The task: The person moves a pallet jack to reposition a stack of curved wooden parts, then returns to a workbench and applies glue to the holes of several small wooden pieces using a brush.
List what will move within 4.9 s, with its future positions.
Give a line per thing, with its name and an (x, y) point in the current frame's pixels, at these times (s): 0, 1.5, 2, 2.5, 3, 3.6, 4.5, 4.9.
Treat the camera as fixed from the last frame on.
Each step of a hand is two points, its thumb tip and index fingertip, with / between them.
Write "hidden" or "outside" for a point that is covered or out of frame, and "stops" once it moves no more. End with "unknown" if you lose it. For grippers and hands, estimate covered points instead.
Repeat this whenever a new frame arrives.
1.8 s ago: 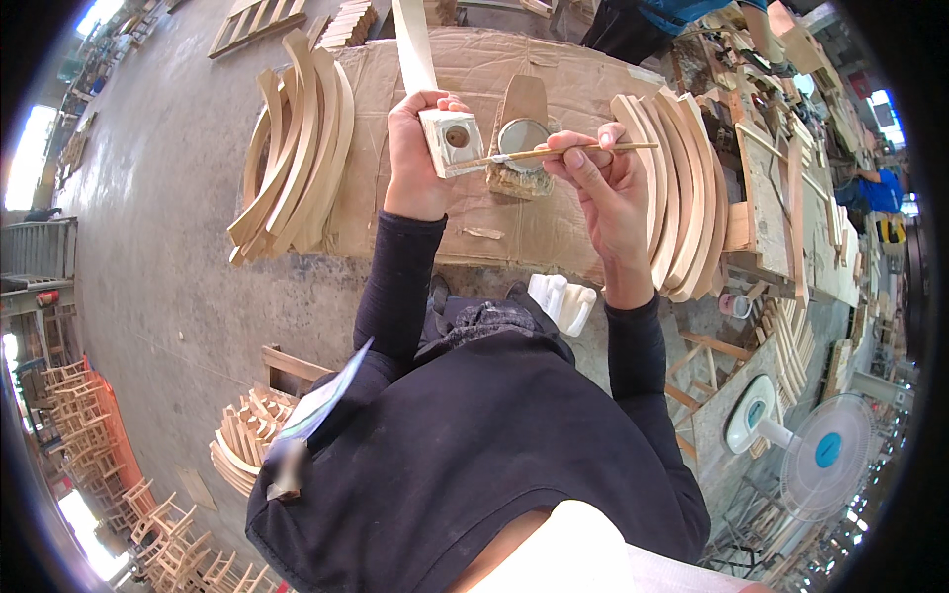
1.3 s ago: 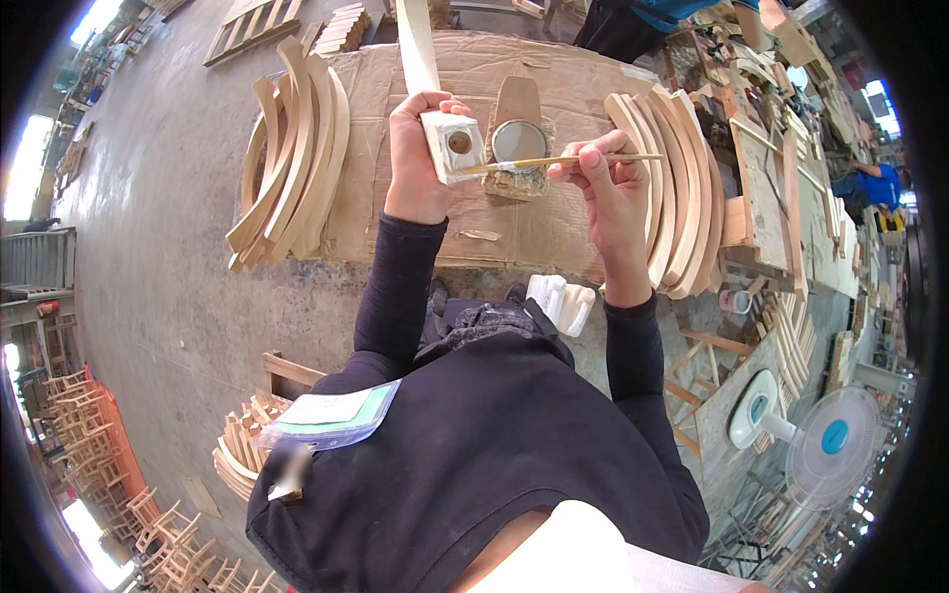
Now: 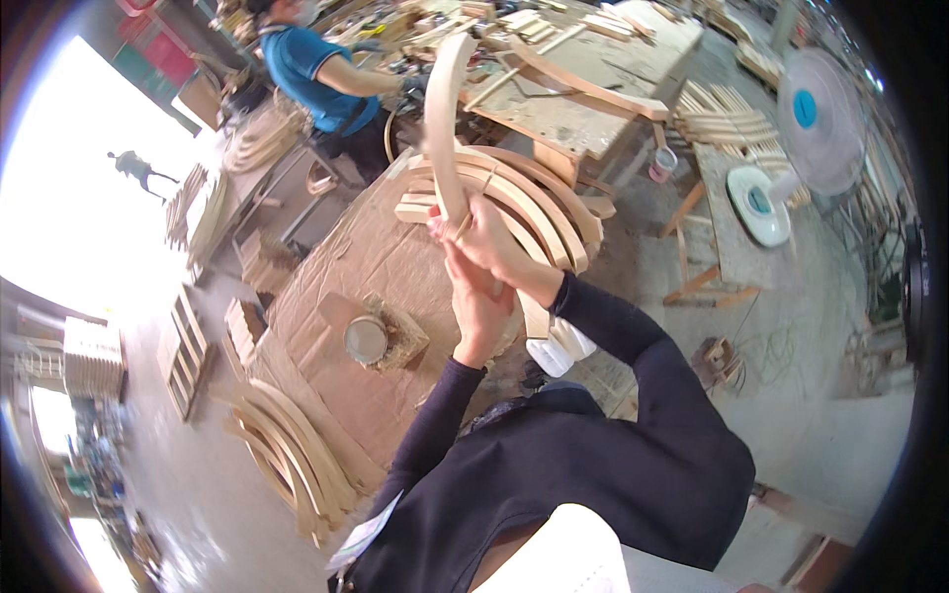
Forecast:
thin wooden glue brush: (474, 208) (458, 251) (444, 291) (416, 326) (413, 318) (416, 316) (396, 333) (391, 365)
curved wooden piece with end hole: (440, 141) (501, 129) stops
curved wooden piece with end hole: (276, 452) (276, 452) (282, 438) (232, 416) (332, 490) (271, 465) (326, 430) (323, 431)
left hand: (488, 264)/(452, 230) (414, 415)/(410, 414) (306, 431)/(290, 437) (276, 447)/(255, 447) (320, 432)/(300, 428) (224, 499)/(222, 485) (375, 402)/(365, 395) (373, 396)/(364, 396)
right hand: (442, 219)/(443, 198) (461, 229)/(435, 234) (445, 283)/(437, 281) (404, 327)/(407, 326) (398, 328)/(405, 329) (415, 314)/(416, 314) (402, 325)/(412, 330) (395, 360)/(408, 361)

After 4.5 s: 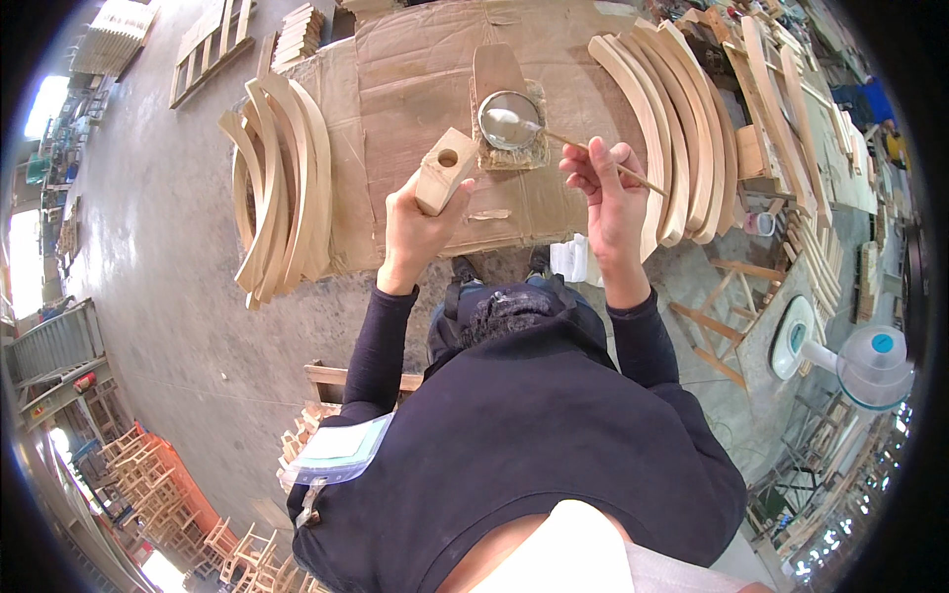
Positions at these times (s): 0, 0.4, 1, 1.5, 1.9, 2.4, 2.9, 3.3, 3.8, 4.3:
thin wooden glue brush: (578, 147) (562, 176) (553, 199) (566, 184) (555, 201) (565, 162) (608, 149) (613, 114) (605, 97) (611, 93)
right hand: (597, 147)/(596, 159) (577, 176)/(584, 188) (557, 204)/(569, 203) (573, 191)/(585, 193) (568, 200)/(581, 206) (581, 159)/(588, 179) (587, 154)/(600, 141) (553, 128)/(577, 122) (543, 117)/(570, 111) (559, 96)/(585, 103)

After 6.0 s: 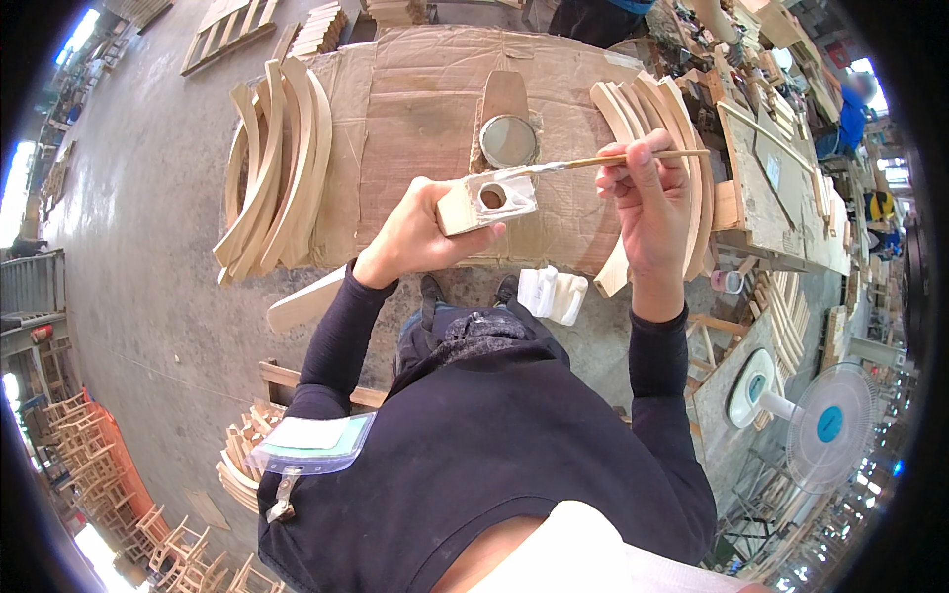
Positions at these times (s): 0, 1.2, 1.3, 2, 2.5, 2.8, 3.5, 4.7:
thin wooden glue brush: (605, 160) (591, 161) (600, 166) (761, 219) (773, 302) (734, 271) (685, 241) (772, 234)
curved wooden piece with end hole: (430, 225) (430, 216) (433, 215) (476, 145) (559, 126) (564, 143) (532, 146) (514, 137)
left hand: (499, 230)/(496, 211) (496, 224)/(494, 202) (499, 223)/(498, 197) (549, 165)/(552, 135) (618, 166)/(628, 143) (624, 172)/(625, 148) (603, 164)/(594, 145) (594, 157)/(599, 137)
right hand: (641, 149)/(633, 155) (611, 169)/(638, 168) (620, 175)/(647, 178) (770, 222)/(761, 211) (783, 287)/(777, 271) (737, 291)/(741, 275) (682, 263)/(691, 243) (773, 267)/(761, 234)

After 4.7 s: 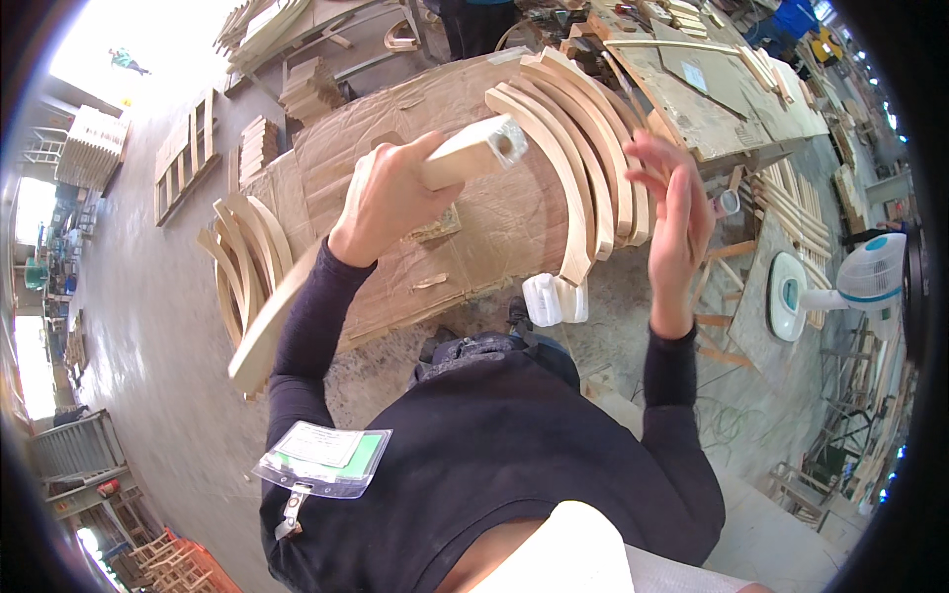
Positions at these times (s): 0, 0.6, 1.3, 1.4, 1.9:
thin wooden glue brush: (652, 141) (687, 110) (702, 96) (695, 98) (708, 95)
curved wooden piece with end hole: (378, 200) (550, 93) (673, 86) (670, 95) (687, 97)
left hand: (454, 177)/(450, 157) (604, 209)/(646, 221) (481, 284)/(482, 276) (469, 293)/(466, 287) (470, 307)/(467, 303)
right hand: (674, 172)/(641, 149) (562, 105)/(540, 113) (677, 104)/(685, 92) (673, 106)/(680, 94) (686, 99)/(691, 87)

